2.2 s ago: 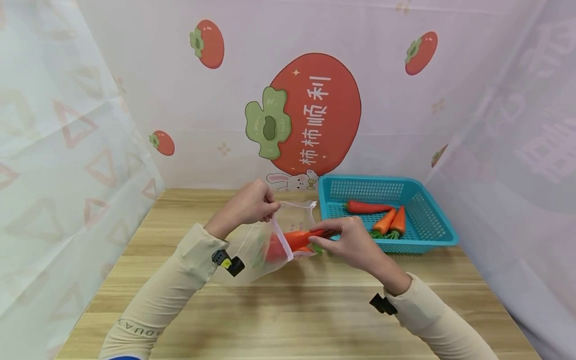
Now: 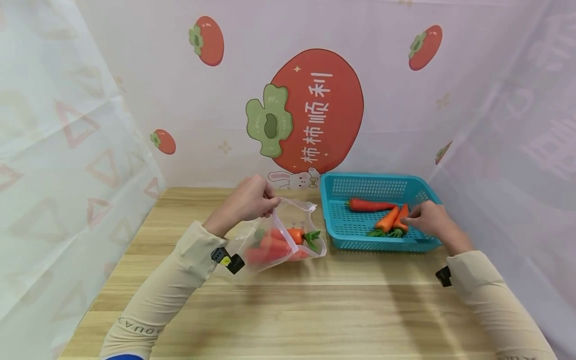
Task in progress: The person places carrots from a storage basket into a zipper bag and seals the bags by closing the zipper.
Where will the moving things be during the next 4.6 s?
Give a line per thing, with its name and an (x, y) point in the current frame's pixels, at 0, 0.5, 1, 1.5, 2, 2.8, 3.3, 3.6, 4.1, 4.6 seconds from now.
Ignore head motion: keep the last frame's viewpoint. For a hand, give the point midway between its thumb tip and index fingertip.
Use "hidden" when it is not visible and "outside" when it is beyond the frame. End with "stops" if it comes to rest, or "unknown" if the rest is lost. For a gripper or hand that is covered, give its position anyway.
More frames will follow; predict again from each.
orange carrot with green leaves: (401, 219) (401, 218) (400, 217) (400, 215) (406, 212) (398, 203) (389, 193) (381, 192) (370, 195) (357, 205)
right hand: (406, 224) (404, 232) (400, 229) (408, 229) (417, 224) (418, 207) (411, 196) (404, 195) (395, 200) (386, 210)

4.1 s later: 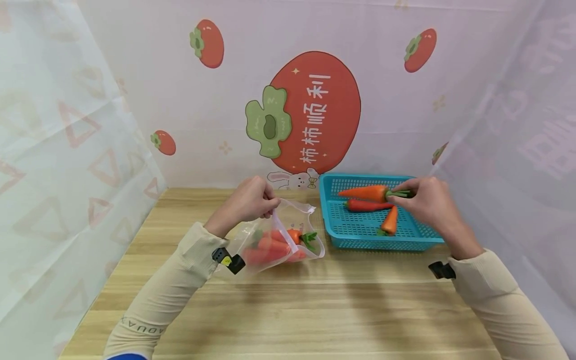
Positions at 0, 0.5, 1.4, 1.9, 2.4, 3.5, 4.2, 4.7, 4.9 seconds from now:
orange carrot with green leaves: (367, 193) (354, 203) (336, 210) (317, 221) (302, 229) (272, 238) (265, 242) stops
right hand: (392, 198) (383, 208) (367, 216) (345, 224) (324, 231) (308, 237) (372, 216) (388, 228) (392, 233)

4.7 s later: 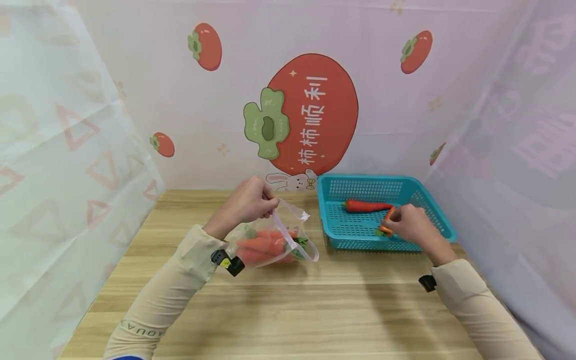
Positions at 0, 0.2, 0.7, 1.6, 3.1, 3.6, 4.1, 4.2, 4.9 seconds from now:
orange carrot with green leaves: (388, 220) (389, 221) (389, 218) (388, 215) (378, 201) (362, 203) (353, 210) (350, 212) (329, 226)
right hand: (386, 228) (390, 233) (389, 229) (393, 229) (390, 212) (374, 215) (367, 223) (365, 226) (347, 237)

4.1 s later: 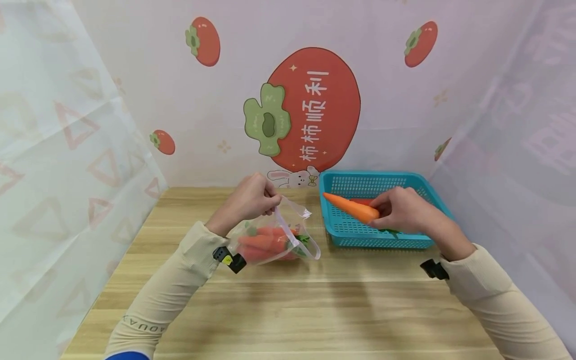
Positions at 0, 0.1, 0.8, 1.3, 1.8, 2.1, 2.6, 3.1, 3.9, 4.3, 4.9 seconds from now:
orange carrot with green leaves: (354, 209) (351, 211) (329, 225) (314, 235) (301, 232) (295, 230) (280, 231) (269, 229) stops
red chili pepper: (365, 202) (365, 202) (365, 202) (365, 202) (365, 202) (365, 202) (365, 202) (365, 202) (365, 202) (365, 202) (348, 204)
right hand: (369, 221) (367, 224) (348, 236) (333, 240) (315, 238) (304, 236) (288, 231) (309, 218) (338, 197) (341, 198) (347, 202)

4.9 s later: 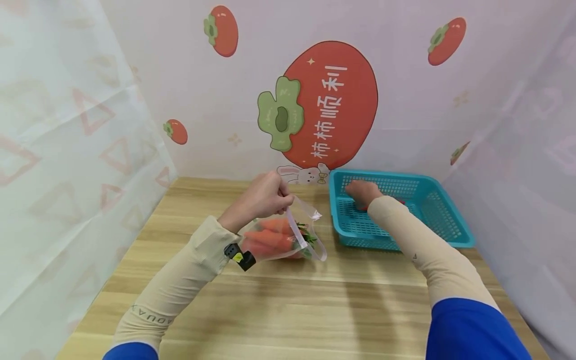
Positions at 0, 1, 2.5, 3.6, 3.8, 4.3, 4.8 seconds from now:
red chili pepper: (369, 205) (365, 204) (366, 199) (364, 200) (357, 203) (333, 210) (310, 212)
right hand: (358, 202) (362, 204) (376, 196) (381, 199) (374, 203) (349, 210) (322, 211)

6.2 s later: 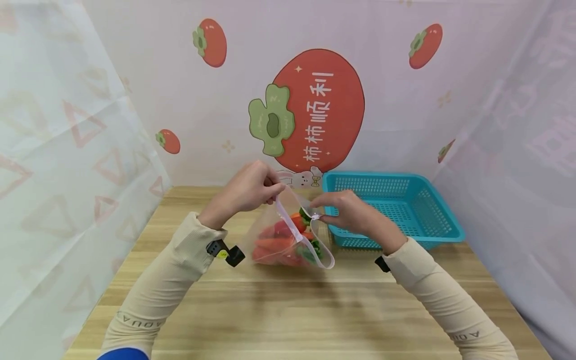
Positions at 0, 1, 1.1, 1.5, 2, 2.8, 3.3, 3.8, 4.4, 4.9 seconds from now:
clear zipper bag: (286, 233) (274, 218) (273, 218) (276, 216) (277, 215) (274, 234) (274, 253) stops
left hand: (281, 194) (255, 192) (250, 196) (243, 215) (240, 216) (217, 217) (218, 214) (220, 207) (280, 191) (320, 200)
right hand: (314, 218) (313, 199) (313, 197) (313, 194) (316, 193) (332, 200) (326, 203) (323, 201) stops

